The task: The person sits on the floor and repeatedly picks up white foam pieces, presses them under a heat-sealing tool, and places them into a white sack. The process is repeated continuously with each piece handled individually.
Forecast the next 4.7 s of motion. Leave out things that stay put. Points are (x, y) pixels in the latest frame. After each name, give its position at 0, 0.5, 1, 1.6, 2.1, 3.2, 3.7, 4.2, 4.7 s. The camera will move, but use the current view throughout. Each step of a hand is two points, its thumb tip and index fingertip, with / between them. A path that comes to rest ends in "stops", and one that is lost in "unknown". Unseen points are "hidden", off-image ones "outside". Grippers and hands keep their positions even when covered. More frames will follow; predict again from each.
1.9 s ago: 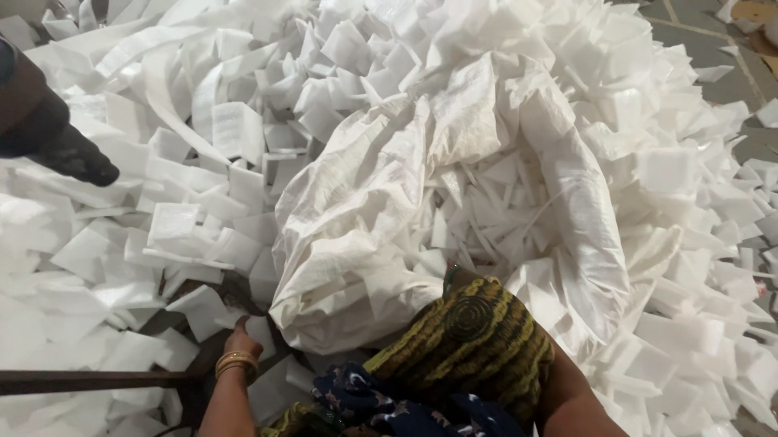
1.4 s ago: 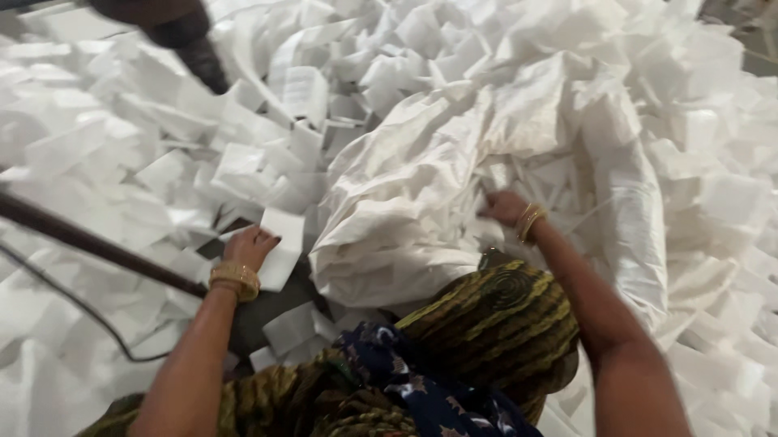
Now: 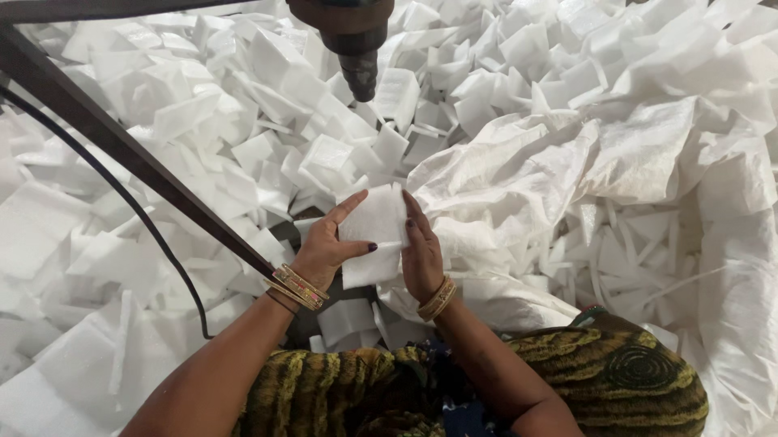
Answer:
folded white foam piece: (372, 234) (364, 194) (361, 176) (359, 227) (349, 236) (358, 226) (398, 180) (399, 159) (366, 225)
small triangular foam piece: (400, 216) (390, 168) (386, 154) (388, 212) hidden (334, 203) (367, 161) (368, 151) hidden
left hand: (374, 248)/(368, 194) (362, 197)/(352, 146) (362, 192)/(342, 132) (367, 252)/(350, 186) (358, 261)/(339, 200) (318, 181)/(337, 184) (355, 137)/(361, 153) (358, 116)/(374, 119) (343, 171)/(369, 184)
right hand: (410, 222)/(404, 193) (436, 169)/(388, 152) (429, 166)/(385, 131) (395, 255)/(392, 190) (381, 264)/(380, 202) (372, 231)/(368, 201) (406, 174)/(411, 159) (407, 152)/(408, 135) (373, 216)/(371, 203)

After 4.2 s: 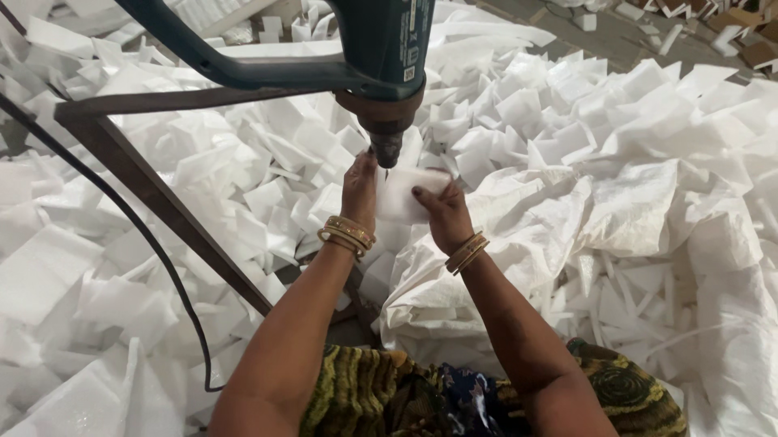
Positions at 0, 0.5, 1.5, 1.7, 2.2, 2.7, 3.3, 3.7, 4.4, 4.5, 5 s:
folded white foam piece: (410, 197) (376, 259) (411, 262) (521, 181) hidden hidden hidden hidden hidden hidden hidden
folded white foam piece: hidden hidden (324, 280) (324, 280) (324, 280) (327, 269) (340, 284) (348, 263) (361, 253) (345, 265) (356, 265)
small triangular foam piece: hidden hidden hidden hidden hidden hidden (584, 284) (536, 246) (388, 213) (379, 226) (392, 227)
left hand: (371, 155)/(385, 157) (354, 206)/(378, 218) (339, 236)/(340, 242) (324, 257)/(315, 255) (327, 268)/(309, 251) (333, 266)/(319, 261) (336, 281)/(327, 249) (338, 261)/(329, 238) (343, 238)/(343, 230) (347, 241)/(346, 231) (362, 243)/(359, 228)
right hand: (417, 190)/(418, 174) (382, 250)/(380, 237) (429, 240)/(426, 231) (542, 162)/(537, 164) (556, 259)/(557, 252) (504, 313)/(524, 288) (546, 321)/(545, 299) (540, 254)/(537, 236) (398, 230)/(406, 209) (392, 251)/(398, 232) (407, 243)/(397, 219)

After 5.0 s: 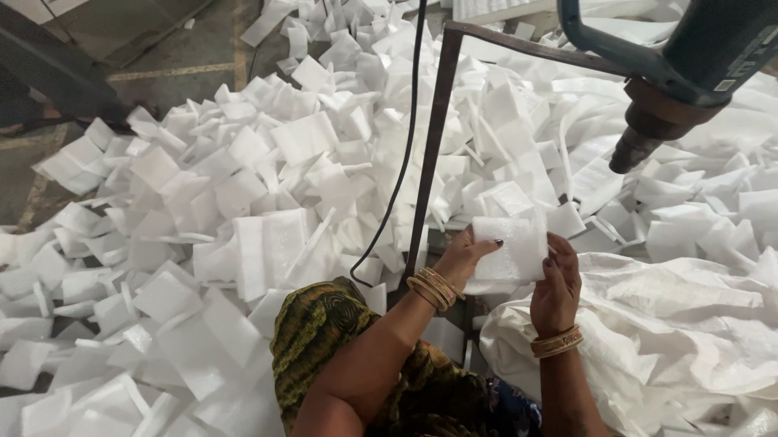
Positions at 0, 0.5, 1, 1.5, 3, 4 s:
folded white foam piece: (503, 252) (512, 259) (515, 256) (514, 254) (561, 203) (516, 253)
small triangular foam piece: (540, 243) (544, 247) (532, 253) (529, 252) (568, 198) (532, 249)
left hand: (499, 243)/(502, 229) (496, 243)/(499, 233) (485, 243)/(491, 226) (485, 238)/(490, 222) (525, 166)/(531, 164) (482, 236)/(484, 217)
right hand: (547, 264)/(549, 238) (553, 273)/(553, 243) (536, 274)/(541, 238) (532, 273)/(541, 236) (630, 204)/(575, 167) (528, 290)/(541, 228)

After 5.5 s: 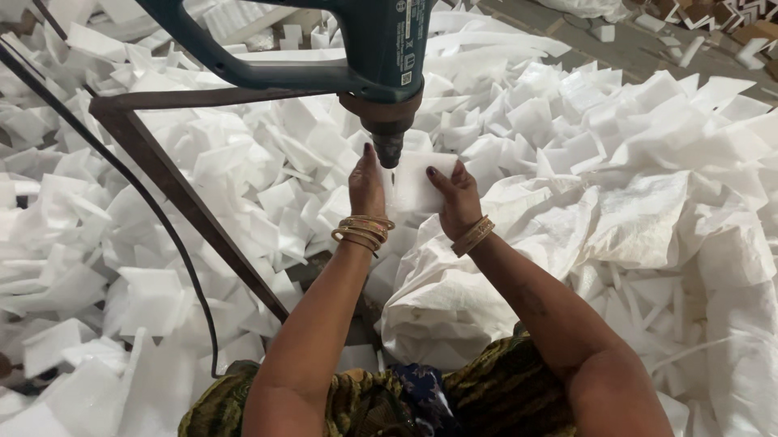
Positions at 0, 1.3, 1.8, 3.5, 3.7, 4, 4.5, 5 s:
folded white foam piece: (422, 183) (392, 260) (387, 263) hidden hidden hidden hidden hidden
folded white foam piece: hidden hidden hidden hidden hidden (285, 276) (346, 258) (383, 247)
small triangular foam piece: (388, 191) (359, 266) (353, 270) hidden hidden hidden hidden hidden
left hand: (365, 146)/(387, 149) (338, 201)/(367, 203) (359, 235)/(374, 231) (301, 234)/(297, 222) (299, 249)/(298, 246) (300, 264)/(300, 266) (347, 252)/(339, 239) (369, 228)/(374, 226)
right hand: (429, 172)/(430, 161) (406, 246)/(399, 235) (414, 303)/(401, 277) (666, 139)/(660, 141) (607, 242)/(596, 236) (585, 360)/(597, 358) (532, 349)/(541, 343) (543, 333)/(556, 325)

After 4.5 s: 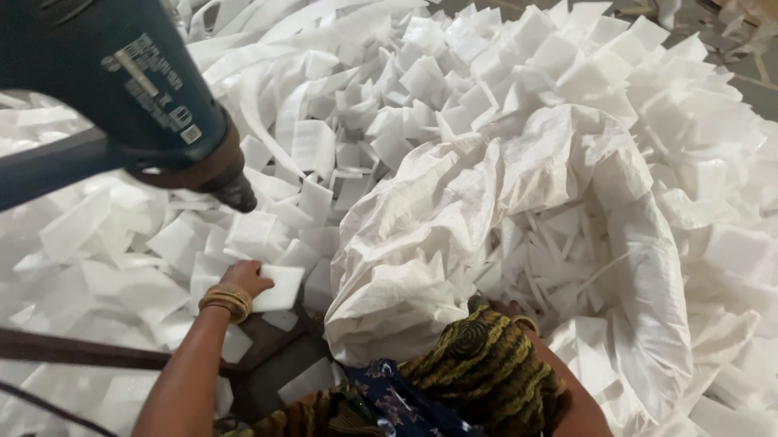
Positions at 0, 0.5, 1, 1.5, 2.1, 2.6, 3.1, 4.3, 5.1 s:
folded white foam piece: (272, 288) (288, 286) (282, 285) (285, 308) (275, 304) (272, 281) (271, 293) (288, 283) (268, 263)
small triangular foam piece: hidden hidden hidden hidden (491, 263) (335, 252) (328, 277) (314, 258) (291, 245)
left hand: (271, 282)/(260, 269) (266, 271)/(274, 265) (262, 272)/(269, 265) (269, 297)/(275, 288) (253, 288)/(261, 280) (244, 269)/(253, 257) (247, 280)/(257, 268) (270, 267)/(273, 254) (260, 253)/(252, 240)
right hand: (479, 318)/(487, 308) (485, 301)/(497, 287) (458, 275)/(469, 249) (425, 295)/(451, 290) (506, 266)/(500, 264) (338, 270)/(342, 239) (351, 293)/(337, 251) (350, 262)/(312, 237) (316, 271)/(293, 214)

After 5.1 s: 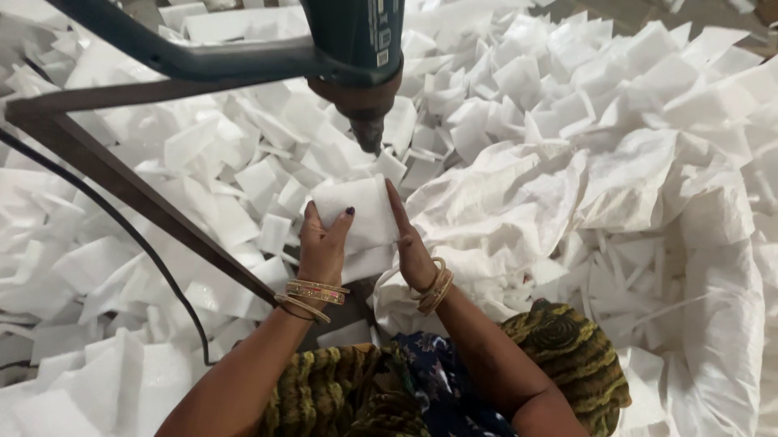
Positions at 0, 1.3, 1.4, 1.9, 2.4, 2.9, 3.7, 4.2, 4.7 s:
folded white foam piece: (357, 222) (390, 239) (393, 240) (394, 183) (387, 215) (398, 242) (435, 270) (492, 256) hidden
small triangular foam piece: (388, 209) (365, 228) (369, 226) (354, 177) (360, 213) (366, 242) (403, 262) hidden hidden
left hand: (350, 213)/(342, 199) (333, 198)/(349, 197) (355, 203)/(365, 220) (331, 146)/(349, 148) (348, 175)/(372, 186) (360, 202)/(377, 212) (410, 258)/(422, 228) (346, 223)/(341, 212) (310, 199)/(289, 190)
right hand: (413, 237)/(390, 183) (412, 237)/(408, 212) (408, 233)/(402, 210) (401, 169)/(403, 155) (393, 204)/(396, 191) (415, 211)/(408, 210) (472, 242)/(472, 213) (514, 218)/(516, 215) (575, 258)/(578, 258)

